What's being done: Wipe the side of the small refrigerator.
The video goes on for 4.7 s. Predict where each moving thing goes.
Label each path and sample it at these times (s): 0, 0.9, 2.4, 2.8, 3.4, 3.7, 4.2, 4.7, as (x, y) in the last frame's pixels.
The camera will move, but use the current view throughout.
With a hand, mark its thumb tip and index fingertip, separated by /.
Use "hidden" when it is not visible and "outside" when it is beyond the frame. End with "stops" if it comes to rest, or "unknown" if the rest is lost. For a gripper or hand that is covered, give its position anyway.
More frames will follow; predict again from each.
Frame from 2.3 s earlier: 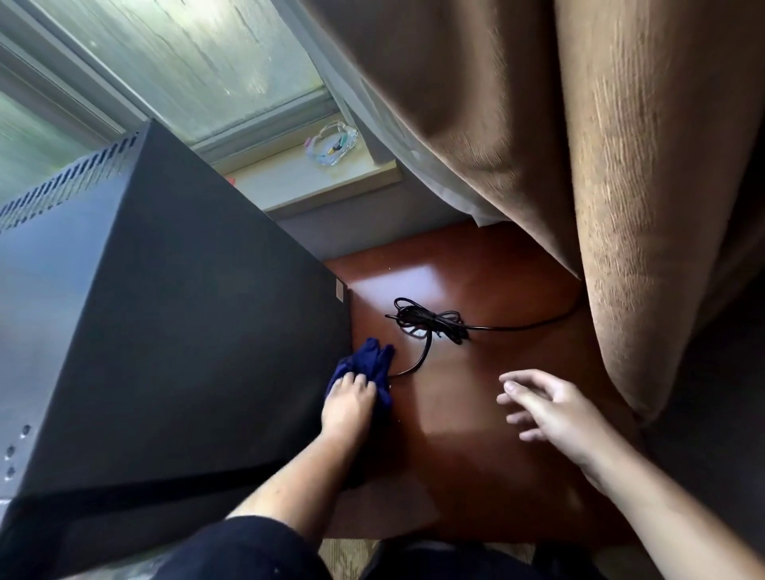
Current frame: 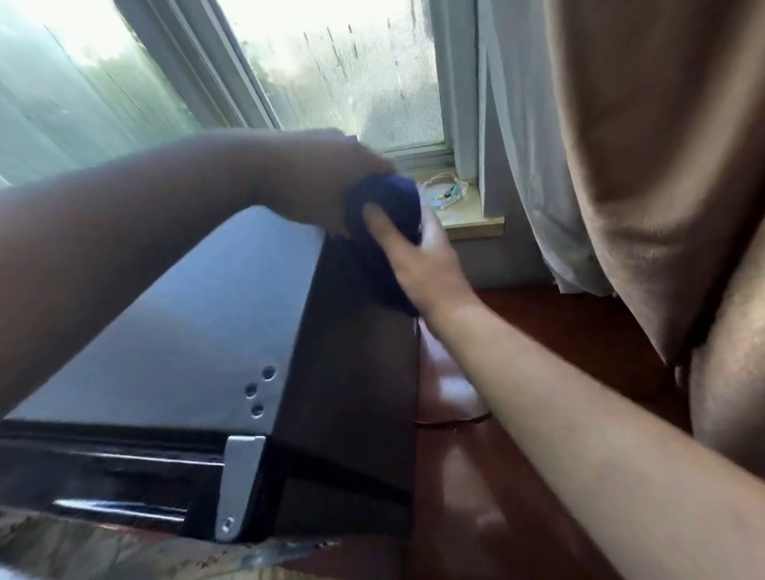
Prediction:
blue cloth: (385, 233) outside outside outside outside outside (36, 304) (119, 225)
left hand: (351, 230)/(372, 194) (339, 573)/(356, 518) outside (0, 423)/(12, 377) outside/(1, 398) outside/(1, 390) (77, 307)/(54, 300) (135, 229)/(141, 221)
right hand: (360, 219)/(380, 204) (348, 574)/(344, 512) outside unknown

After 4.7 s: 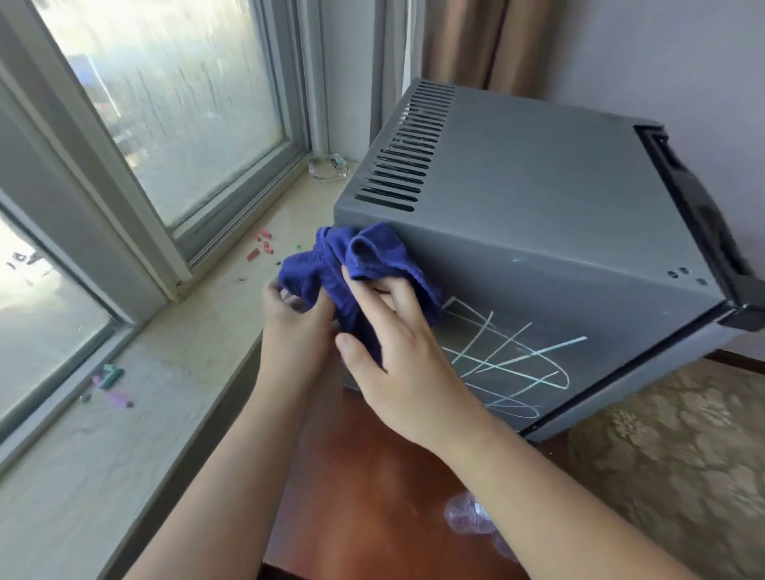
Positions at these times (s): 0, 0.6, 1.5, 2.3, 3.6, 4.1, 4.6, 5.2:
blue cloth: (356, 275) (679, 334) (342, 277) (388, 290) (516, 364) (363, 337) (587, 404) (501, 395)
left hand: (336, 291)/(322, 281) (659, 353)/(665, 280) (308, 303)/(304, 253) (364, 295)/(354, 249) (472, 361)/(455, 347) (338, 331)/(343, 329) (565, 394)/(559, 395) (467, 383)/(464, 383)
right hand: (353, 340)/(353, 280) (662, 352)/(621, 341) (350, 292)/(346, 282) (487, 304)/(454, 303) (512, 358)/(507, 351) (374, 326)/(369, 325) (608, 393)/(580, 390) (498, 382)/(482, 385)

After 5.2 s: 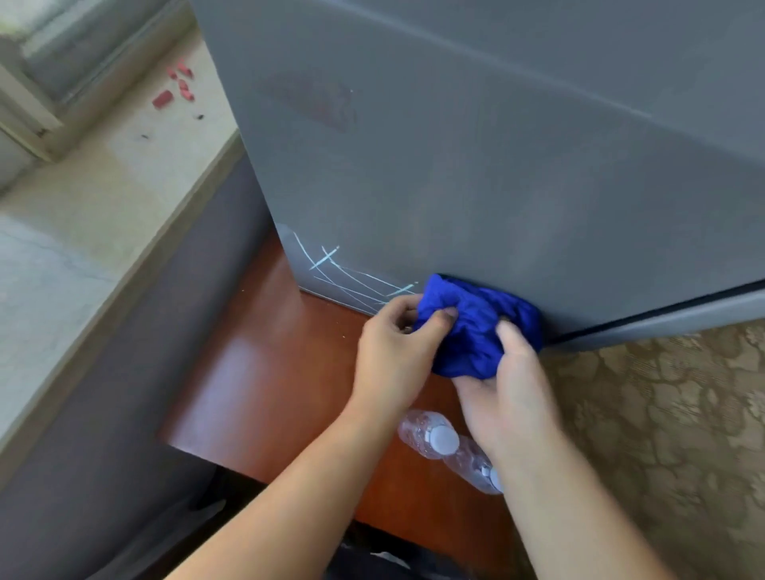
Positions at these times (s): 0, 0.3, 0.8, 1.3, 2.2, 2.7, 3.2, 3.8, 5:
blue cloth: (476, 324) (278, 252) (380, 306) (520, 362) (279, 285) (476, 354) (455, 362) (287, 302) (458, 349)
left hand: (434, 307)/(431, 305) (242, 240)/(249, 240) (360, 297)/(372, 309) (502, 353)/(500, 358) (264, 280)/(274, 300) (443, 351)/(448, 360) (427, 355)/(429, 357) (267, 298)/(277, 290) (439, 351)/(440, 331)
right hand: (476, 307)/(456, 307) (290, 246)/(287, 242) (400, 298)/(392, 299) (534, 360)/(519, 352) (296, 287)/(298, 281) (489, 351)/(480, 343) (466, 358)/(454, 348) (302, 301)/(299, 301) (458, 338)/(449, 331)

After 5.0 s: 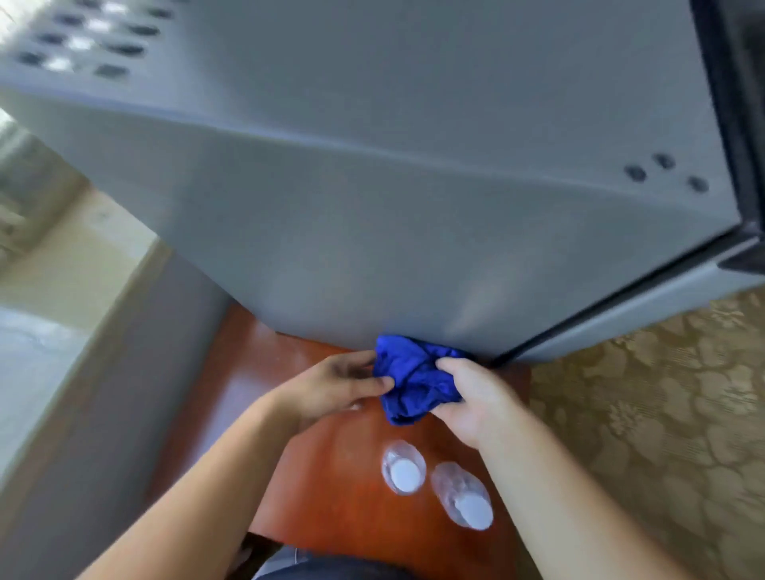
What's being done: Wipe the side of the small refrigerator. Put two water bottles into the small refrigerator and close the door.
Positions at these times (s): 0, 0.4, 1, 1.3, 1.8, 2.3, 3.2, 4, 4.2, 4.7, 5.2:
blue cloth: (417, 375) (310, 313) (536, 257) (505, 321) (502, 370) (547, 364) (304, 341) (323, 382) stops
clear water bottle with white cap: (403, 468) (403, 468) (403, 468) (403, 468) (403, 468) (403, 468) (403, 468) (439, 489) (484, 449) (565, 475) outside
clear water bottle with white cap: (463, 495) (463, 495) (463, 495) (463, 495) (463, 495) (463, 495) (463, 495) (492, 438) (537, 396) (630, 400) outside
gray mini fridge door with black trim: (705, 269) (705, 269) (705, 269) (705, 269) (705, 269) (705, 269) (705, 269) (705, 269) (705, 269) (739, 165) outside
left hand: (387, 382)/(393, 360) (253, 315)/(257, 293) (682, 367)/(660, 337) (561, 384)/(571, 377) (533, 397)/(527, 378) outside/(709, 355) (382, 400)/(315, 386) (460, 479)/(442, 455) (524, 447)/(509, 419) (637, 454)/(615, 414) outside
right hand: (419, 363)/(414, 356) (301, 303)/(287, 297) (709, 323)/(639, 304) (592, 359)/(568, 353) (542, 362)/(535, 356) (718, 381)/(694, 372) (596, 526)/(542, 481) (520, 473)/(508, 422) (563, 450)/(532, 377) (676, 467)/(633, 368) outside

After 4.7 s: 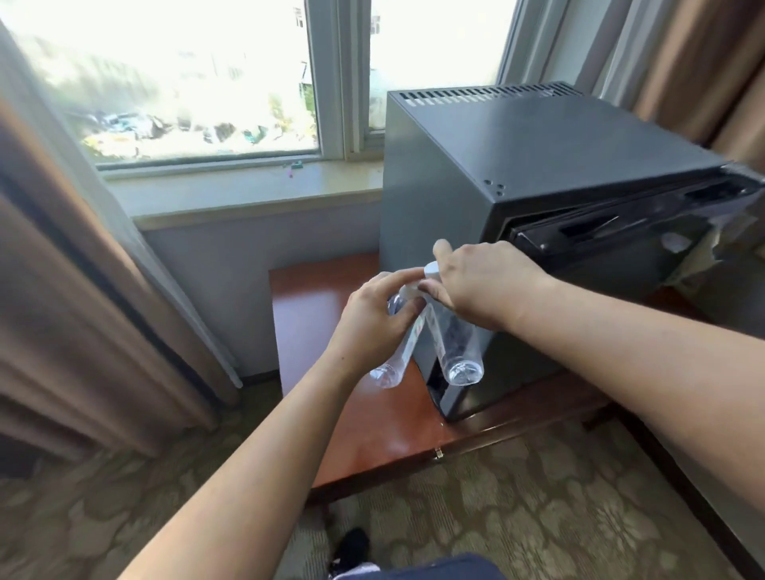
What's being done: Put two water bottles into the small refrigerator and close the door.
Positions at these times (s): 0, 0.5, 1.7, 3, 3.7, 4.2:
clear water bottle with white cap: (398, 343) (475, 414) hidden (471, 272) (553, 304) (553, 304)
clear water bottle with white cap: (453, 334) (552, 427) hidden (501, 265) (613, 316) (613, 316)
gray mini fridge door with black trim: (604, 281) (683, 338) (700, 325) (700, 325) (700, 325) outside
left hand: (420, 301)/(427, 275) (520, 393)/(523, 352) (498, 276)/(484, 273) (487, 287)/(457, 280) (669, 363)/(657, 347) outside
right hand: (418, 278)/(446, 261) (532, 377)/(564, 365) (525, 269)/(524, 265) (508, 273)/(513, 261) (710, 355)/(698, 329) outside

